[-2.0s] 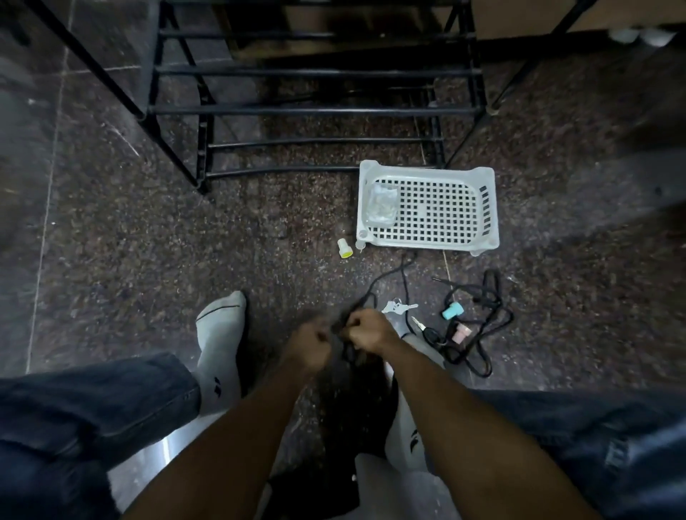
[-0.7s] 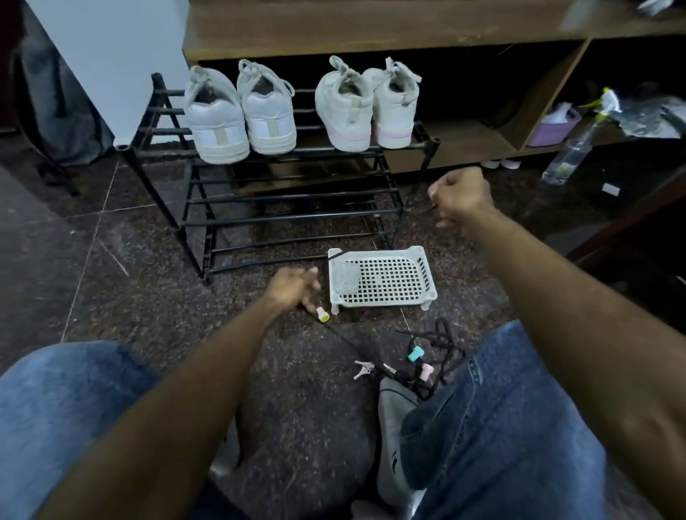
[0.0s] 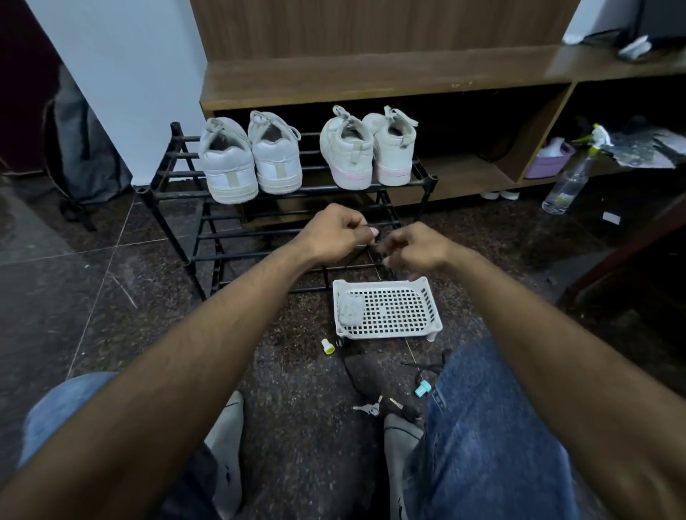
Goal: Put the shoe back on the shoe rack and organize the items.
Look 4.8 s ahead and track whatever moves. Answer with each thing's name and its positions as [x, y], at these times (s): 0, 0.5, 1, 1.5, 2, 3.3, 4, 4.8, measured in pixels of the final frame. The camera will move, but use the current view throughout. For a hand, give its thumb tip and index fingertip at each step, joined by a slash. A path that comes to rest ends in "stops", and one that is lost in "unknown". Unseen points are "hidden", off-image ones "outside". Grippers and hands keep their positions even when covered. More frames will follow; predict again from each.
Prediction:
black shoelace: [377, 244] [368, 224] [404, 234] [431, 252] [443, 246] [420, 285] [410, 272] [382, 295]
left hand: [374, 228]/[365, 246] [344, 214]/[347, 211] [390, 216]/[392, 216] [412, 244]/[408, 246] [430, 231]/[431, 230] [289, 240]/[292, 240] [419, 291]/[425, 298] [351, 257]/[367, 266]
right hand: [386, 262]/[379, 257] [373, 244]/[381, 254] [407, 255]/[421, 259] [435, 266]/[448, 274] [432, 267]/[445, 278] [438, 300]/[436, 297] [415, 256]/[409, 249] [404, 315]/[405, 308]

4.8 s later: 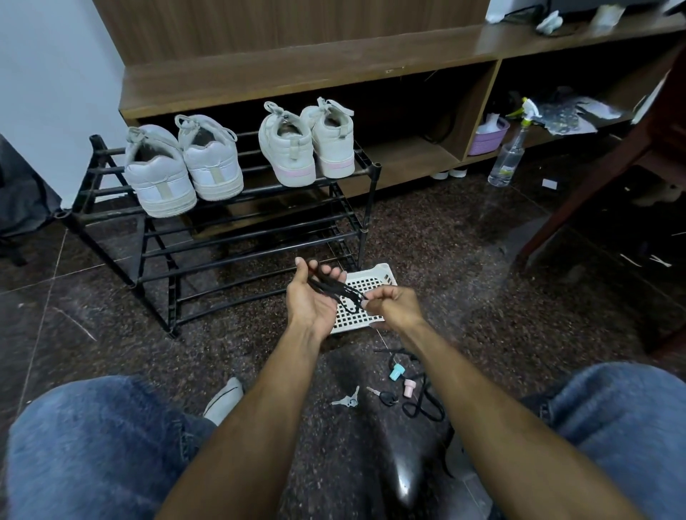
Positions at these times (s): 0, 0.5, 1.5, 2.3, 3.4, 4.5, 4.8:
black shoelace: [337, 289] [328, 291] [369, 280] [371, 279] [381, 291] stops
black shoelace: [420, 395] [420, 395] [420, 395] [420, 395] [412, 344] [398, 216] [382, 215]
left hand: [302, 256]/[319, 263] [323, 274]/[323, 263] [309, 304]/[303, 296] [303, 308]/[302, 301] [336, 374]/[344, 372] [315, 309]/[320, 320] [331, 327]/[328, 327]
right hand: [364, 305]/[363, 298] [326, 292]/[327, 275] [370, 284]/[373, 289] [378, 306]/[381, 303] [443, 340]/[441, 342] [400, 206]/[394, 204] [382, 203]/[377, 198]

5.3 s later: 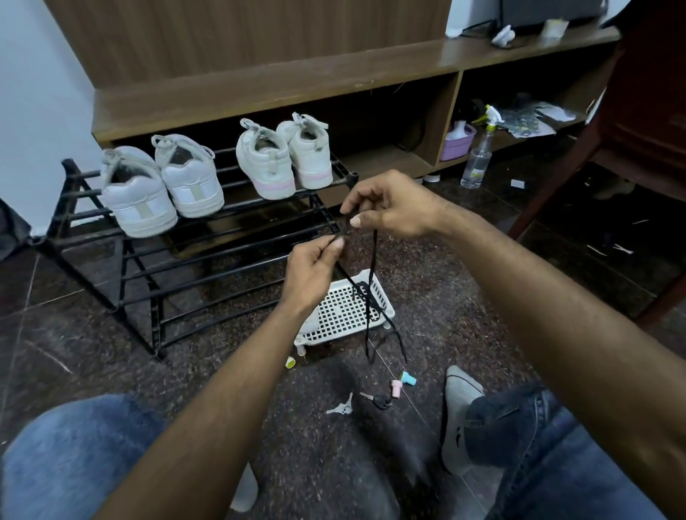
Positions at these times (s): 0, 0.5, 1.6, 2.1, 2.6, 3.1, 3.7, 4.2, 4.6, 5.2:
black shoelace: [348, 225] [347, 203] [331, 191] [334, 203] [346, 176] [329, 230] [344, 288] [347, 273] [333, 295] [316, 299]
left hand: [342, 238]/[350, 250] [324, 270]/[328, 267] [254, 237]/[265, 231] [327, 236]/[333, 227] [342, 175]/[345, 162] [278, 156]/[272, 140] [250, 314]/[250, 311] [378, 289]/[380, 290] [315, 270]/[324, 278] [287, 269]/[298, 281]
right hand: [351, 224]/[345, 216] [345, 183]/[338, 171] [346, 174]/[358, 169] [341, 193]/[333, 186] [346, 197]/[344, 189] [342, 269]/[337, 259] [372, 261]/[363, 247] [339, 246]/[330, 231] [393, 261]/[391, 246] [347, 313]/[339, 296]

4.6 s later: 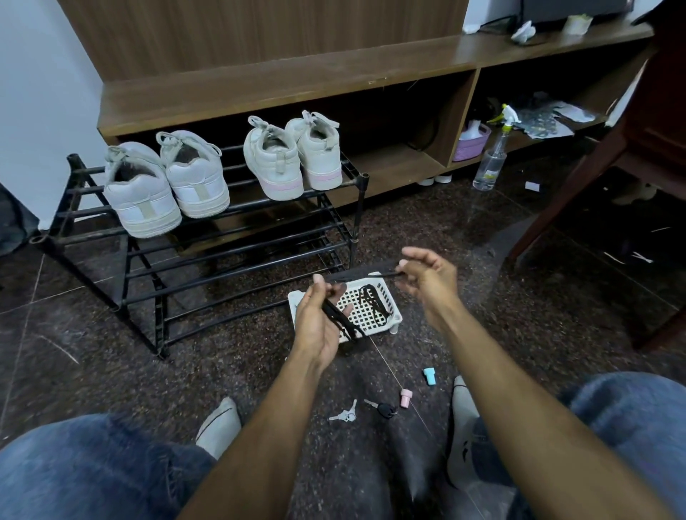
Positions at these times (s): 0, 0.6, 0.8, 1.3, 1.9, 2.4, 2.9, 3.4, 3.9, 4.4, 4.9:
black shoelace: [341, 306] [323, 308] [321, 304] [331, 288] [342, 279] [338, 277] [340, 283] stops
silver keys: [345, 414] [345, 414] [345, 414] [345, 414] [345, 414] [345, 414] [345, 414] [352, 414] [327, 335] stops
black-headed key: [385, 409] [385, 409] [385, 409] [385, 409] [385, 409] [385, 409] [385, 409] [374, 410] [357, 340] [343, 320] [340, 333]
left hand: [322, 277]/[332, 285] [293, 274]/[304, 287] [302, 282]/[311, 288] [312, 303]/[319, 304] [302, 320]/[299, 315] [275, 331]/[274, 328] [332, 414]/[333, 408] [348, 415]/[346, 407] [329, 339]/[328, 339] [323, 328]/[323, 330] [317, 337]/[316, 340]
right hand: [403, 269]/[402, 253] [354, 321]/[347, 304] [317, 324]/[315, 307] [344, 320]/[342, 323] [349, 310]/[361, 312] [354, 316]/[353, 314] [377, 414]/[383, 400] [371, 414]/[376, 408] [359, 348]/[365, 342] [338, 323]/[340, 322] [342, 330]/[338, 329]

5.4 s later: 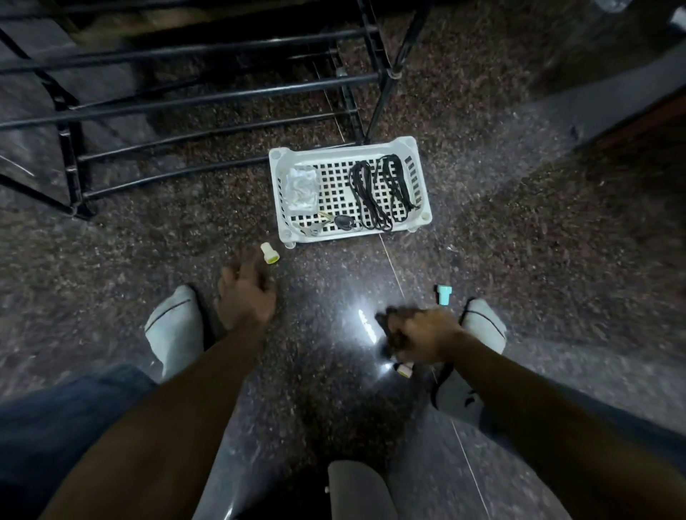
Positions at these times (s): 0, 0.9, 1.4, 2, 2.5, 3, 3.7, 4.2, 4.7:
small pink stamp: [404, 369] [359, 279] [359, 245] [347, 180] [345, 170] stops
small white and yellow stamp: [269, 253] [269, 253] [270, 255] [311, 157] [332, 177] stops
small turquoise stamp: [444, 294] [444, 294] [444, 294] [444, 294] [444, 294] [444, 294] [422, 254] [352, 194] [342, 195]
left hand: [271, 280]/[255, 257] [273, 263]/[266, 267] [276, 250]/[265, 259] [316, 161]/[309, 154] [333, 178]/[329, 167] [312, 185]/[305, 156] [289, 220]/[283, 213] [292, 216]/[283, 207] [290, 219]/[282, 207]
right hand: [394, 355]/[387, 321] [356, 283]/[356, 273] [361, 250]/[357, 239] [351, 177]/[349, 172] [345, 173]/[337, 135] [428, 200]/[428, 196] [410, 264]/[418, 255] [357, 199]/[350, 188] [349, 187]/[356, 177]

